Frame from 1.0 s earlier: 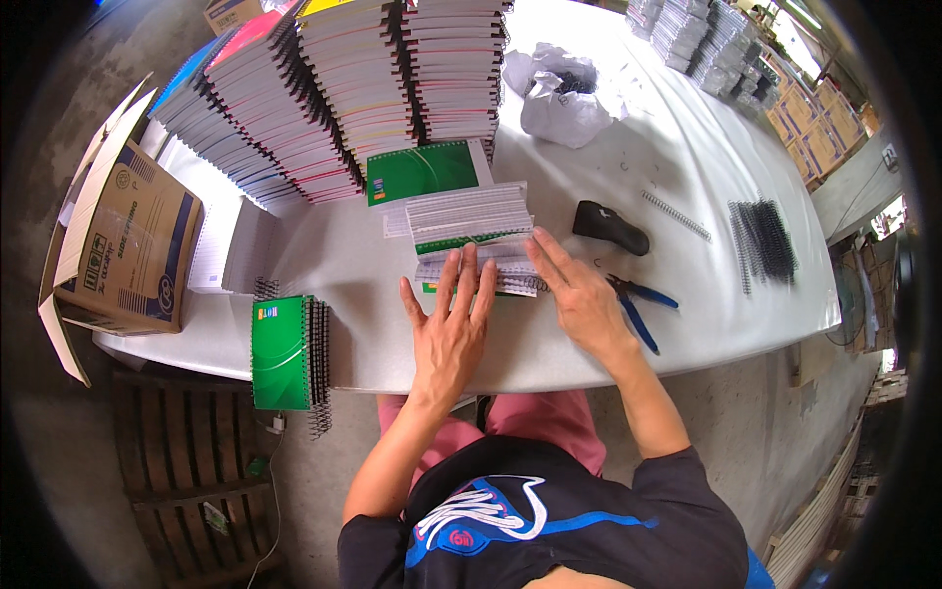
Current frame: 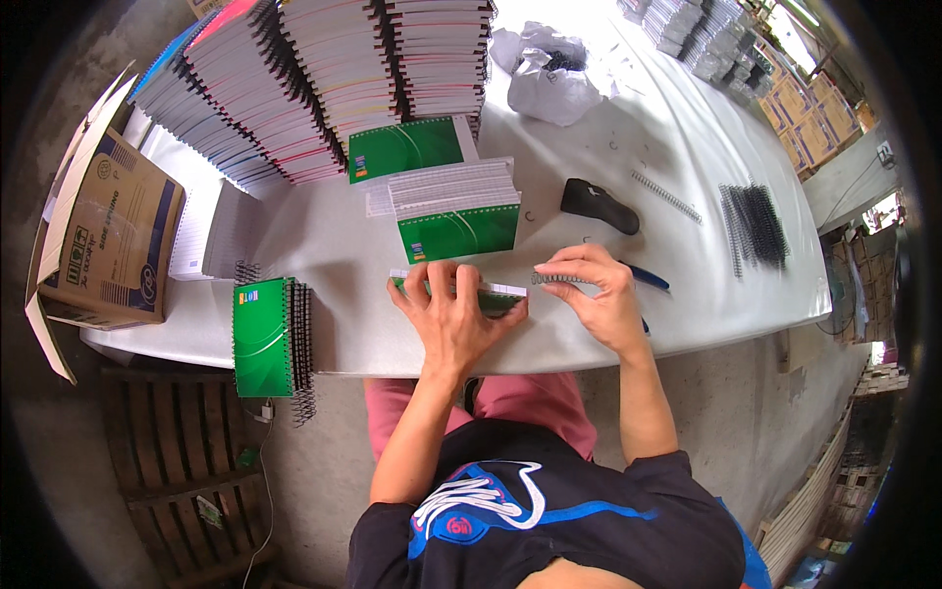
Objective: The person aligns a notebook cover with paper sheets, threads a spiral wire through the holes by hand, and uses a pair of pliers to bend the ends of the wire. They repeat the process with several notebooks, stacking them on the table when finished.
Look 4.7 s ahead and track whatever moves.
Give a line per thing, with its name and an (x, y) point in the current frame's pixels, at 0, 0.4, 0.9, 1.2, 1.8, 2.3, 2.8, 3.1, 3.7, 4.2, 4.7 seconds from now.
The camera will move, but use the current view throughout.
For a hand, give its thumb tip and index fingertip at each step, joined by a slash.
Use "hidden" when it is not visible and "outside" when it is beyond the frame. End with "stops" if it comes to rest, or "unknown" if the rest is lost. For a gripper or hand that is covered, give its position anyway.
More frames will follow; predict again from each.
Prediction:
green-covered notebook: (478, 296) (477, 287) (489, 291) (486, 293) (500, 316) (492, 297) (511, 302) (511, 295) (528, 309) (510, 269) (510, 264)
black spiral wire: (562, 280) (555, 281) (569, 290) (573, 329) (599, 337) (565, 326) (580, 327) (557, 312) (543, 301) (519, 260) (526, 254)
black rubber pad tool: (599, 205) (599, 205) (599, 205) (591, 202) (603, 325) (537, 290) (574, 300) (517, 282) (491, 280) (605, 220) (605, 220)
blue-handled pliers: (642, 283) (642, 283) (642, 283) (642, 283) (642, 283) (642, 283) (642, 283) (642, 283) (642, 283) (624, 288) (528, 335)
left hand: (513, 297)/(474, 278) (517, 293)/(472, 265) (522, 303)/(486, 270) (519, 307)/(475, 281) (533, 327)/(486, 306) (528, 320)/(486, 290) (525, 314)/(477, 274) (525, 314)/(461, 254) (516, 307)/(456, 249) (501, 288)/(492, 264) (488, 301)/(488, 270)
right hand: (550, 288)/(542, 266) (543, 288)/(527, 277) (556, 294)/(539, 261) (598, 229)/(582, 200) (583, 310)/(571, 297) (552, 302)/(536, 288) (548, 287)/(535, 271) (541, 286)/(514, 278) (526, 270)/(501, 254) (625, 306)/(644, 269) (520, 362)/(515, 317)

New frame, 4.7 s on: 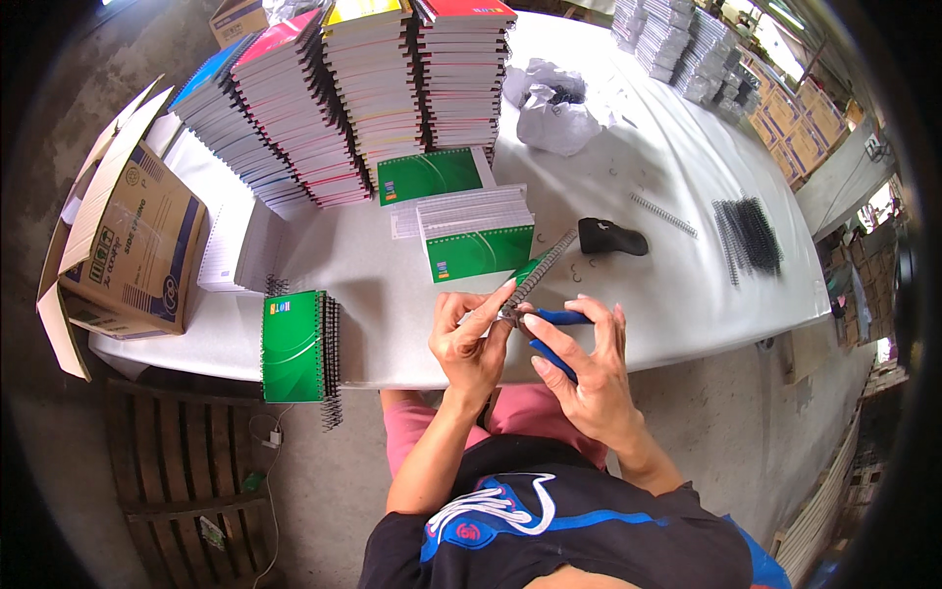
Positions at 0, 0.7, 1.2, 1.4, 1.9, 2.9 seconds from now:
green-covered notebook: (525, 278) (459, 322) (284, 336) (301, 342) (288, 346) (288, 346)
black spiral wire: (539, 271) (470, 295) (332, 342) (344, 346) (322, 356) (322, 356)
blue-handled pliers: (548, 331) (615, 303) stops
black spiral wire: (664, 214) (664, 214) (664, 214) (664, 214) (650, 216) (613, 224)
left hand: (506, 312)/(508, 282) (417, 353)/(347, 325) (270, 380)/(251, 366) (274, 378)/(260, 364) (516, 270)/(509, 213) (482, 274)/(506, 240)
right hand: (539, 363)/(534, 321) (601, 319)/(613, 284) (292, 303)/(275, 268) (304, 310)/(295, 281) (650, 202)/(661, 170) (611, 230)/(613, 214)

